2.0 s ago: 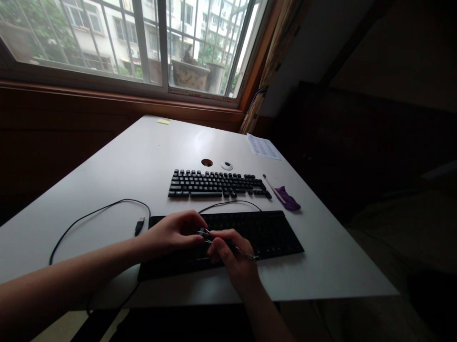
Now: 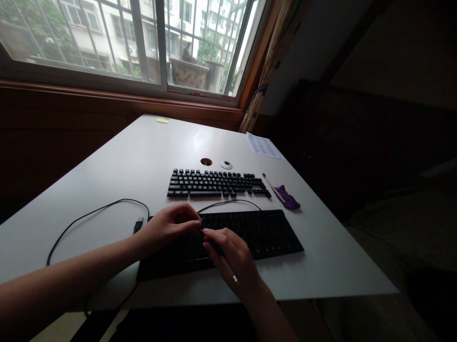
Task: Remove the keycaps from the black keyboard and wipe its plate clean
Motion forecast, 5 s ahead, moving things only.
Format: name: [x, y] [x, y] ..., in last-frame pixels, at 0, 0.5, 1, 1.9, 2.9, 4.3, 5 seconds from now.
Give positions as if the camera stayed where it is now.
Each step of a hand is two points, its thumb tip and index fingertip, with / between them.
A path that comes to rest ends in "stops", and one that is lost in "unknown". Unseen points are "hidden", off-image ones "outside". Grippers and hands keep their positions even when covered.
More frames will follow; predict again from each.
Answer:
black-handled wire keycap puller: [218, 250] [214, 238] hidden hidden hidden hidden hidden
small black keycap: [201, 225] [197, 215] [201, 222] [203, 222] [243, 205] [244, 197] [240, 196]
left hand: [202, 224]/[199, 223] [198, 215]/[193, 216] [197, 226]/[197, 224] [200, 222]/[201, 216] [186, 230]/[196, 228] [186, 231]/[194, 237] [186, 232]/[194, 238]
right hand: [211, 248]/[202, 232] [225, 227]/[214, 225] [203, 229]/[204, 245] [207, 233]/[207, 221] [246, 209]/[245, 205] [248, 196]/[245, 192] [246, 201]/[240, 197]

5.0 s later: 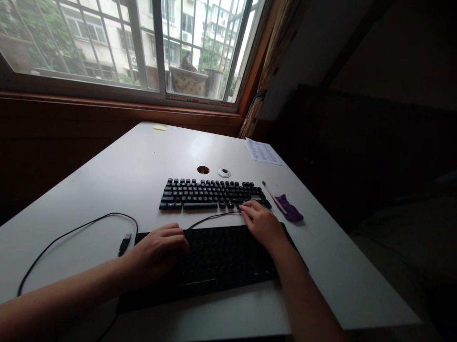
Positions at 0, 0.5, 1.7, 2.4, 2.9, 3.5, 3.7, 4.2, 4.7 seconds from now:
black-handled wire keycap puller: hidden hidden hidden hidden hidden [225, 284] [228, 291] [288, 301] [281, 276]
left hand: [176, 251]/[184, 259] [177, 252]/[184, 260] [177, 251]/[186, 258] [178, 252]/[185, 260] [185, 246]/[198, 243] [186, 261]/[193, 264] [190, 266]/[195, 272] [221, 292]/[235, 292] [226, 288]/[241, 284]
right hand: [244, 213]/[238, 208] [243, 211]/[237, 205] [242, 212]/[237, 203] [243, 212]/[238, 204] [225, 233]/[231, 243] [214, 290]/[209, 266] [248, 314]/[236, 288] [298, 291]/[276, 291] [274, 264]/[265, 272]

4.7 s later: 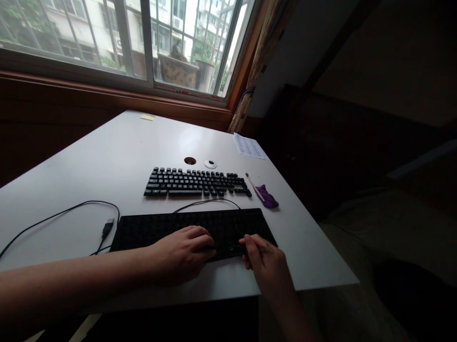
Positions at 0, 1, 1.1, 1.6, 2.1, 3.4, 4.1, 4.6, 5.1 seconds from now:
black-handled wire keycap puller: [251, 248] [249, 249] [260, 246] [255, 241] [232, 235] [218, 240] [227, 226] stops
small black keycap: hidden [229, 246] [235, 246] [226, 240] [208, 234] [207, 229] [210, 221] stops
left hand: [205, 261]/[218, 257] [203, 261]/[218, 256] [203, 260]/[217, 257] [205, 252]/[217, 243] [203, 237]/[206, 233] [199, 229]/[204, 224] [203, 228]/[205, 219] [205, 231]/[204, 222] [206, 232]/[206, 222]
right hand: [246, 238]/[239, 247] [236, 238]/[239, 255] [241, 236]/[242, 252] [238, 229]/[235, 242] [218, 223]/[217, 227] [215, 235]/[213, 235] [217, 226]/[214, 217] [212, 227]/[209, 222] [215, 227]/[213, 221]

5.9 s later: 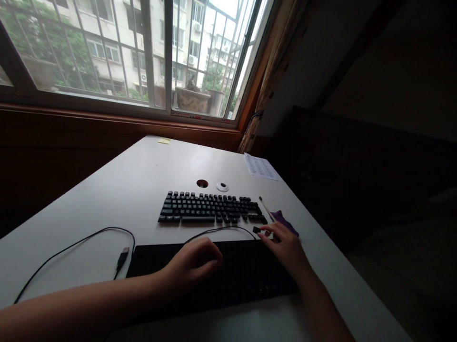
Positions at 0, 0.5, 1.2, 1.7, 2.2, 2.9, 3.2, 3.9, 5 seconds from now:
black-handled wire keycap puller: hidden hidden hidden hidden hidden hidden hidden [231, 283] [250, 298]
small black keycap: [256, 230] [243, 223] stops
left hand: [218, 265]/[221, 263] [217, 268]/[221, 268] [217, 268]/[221, 269] [216, 269]/[221, 269] [213, 270]/[221, 270] [213, 268]/[220, 268] [216, 261]/[220, 255] [220, 273]/[224, 273] [219, 287]/[218, 289]
right hand: [261, 234]/[260, 231] [247, 225]/[245, 224] [251, 225]/[245, 222] [248, 227]/[240, 222] [248, 227]/[240, 220] [255, 222]/[250, 215] [253, 233]/[253, 230] [231, 294]/[235, 291] [262, 298]/[247, 291]

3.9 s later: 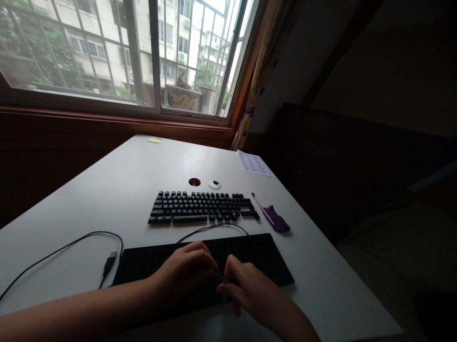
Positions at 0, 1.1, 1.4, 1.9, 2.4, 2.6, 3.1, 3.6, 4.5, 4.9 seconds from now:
black-handled wire keycap puller: [223, 279] [240, 293] [278, 286] [276, 290] [267, 285] [269, 285] [268, 284] [264, 284] [276, 282] [270, 271]
small black keycap: hidden hidden hidden hidden hidden hidden hidden hidden [252, 282] [242, 272]
left hand: [212, 271]/[215, 271] [210, 285]/[209, 287] [209, 280]/[219, 282] [208, 281]/[219, 288] [206, 285]/[218, 292] [205, 290]/[218, 296] [205, 289]/[217, 296] [206, 289]/[217, 296] [206, 289]/[216, 298] [210, 285]/[218, 283]
right hand: [223, 290]/[227, 287] [252, 293]/[238, 286] [283, 279]/[273, 280] [267, 279]/[262, 284] [255, 278]/[254, 288] [256, 278]/[254, 288] [256, 277]/[254, 286] [247, 272]/[254, 288] [254, 267]/[262, 290] [246, 257]/[249, 275]

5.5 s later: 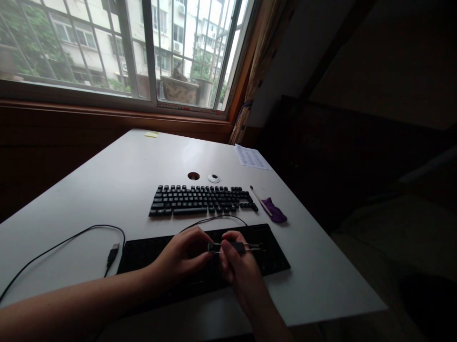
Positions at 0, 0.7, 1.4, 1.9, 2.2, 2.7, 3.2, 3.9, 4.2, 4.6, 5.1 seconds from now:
black-handled wire keycap puller: [236, 248] [225, 254] [221, 256] [222, 255] [225, 256] [230, 259] [241, 257] [237, 254] hidden hidden hidden
small black keycap: [212, 248] [209, 245] [210, 246] [207, 240] [206, 242] [206, 240] [219, 249] [217, 251] [244, 215] [241, 211] [241, 213]
left hand: [211, 255]/[211, 249] [209, 253]/[208, 247] [213, 256]/[205, 251] [210, 247]/[206, 242] [209, 249]/[207, 242] [209, 246]/[206, 238] [214, 260]/[211, 248] [216, 266]/[211, 252] [214, 259]/[212, 253] stops
right hand: [226, 238]/[226, 239] [216, 255]/[212, 248] [220, 252]/[215, 253] [216, 252]/[214, 247] [216, 253]/[216, 250] [223, 255]/[223, 254] [227, 254]/[224, 246] [225, 251]/[222, 246] [247, 216]/[245, 215] [244, 214]/[241, 213] [251, 214]/[244, 212]

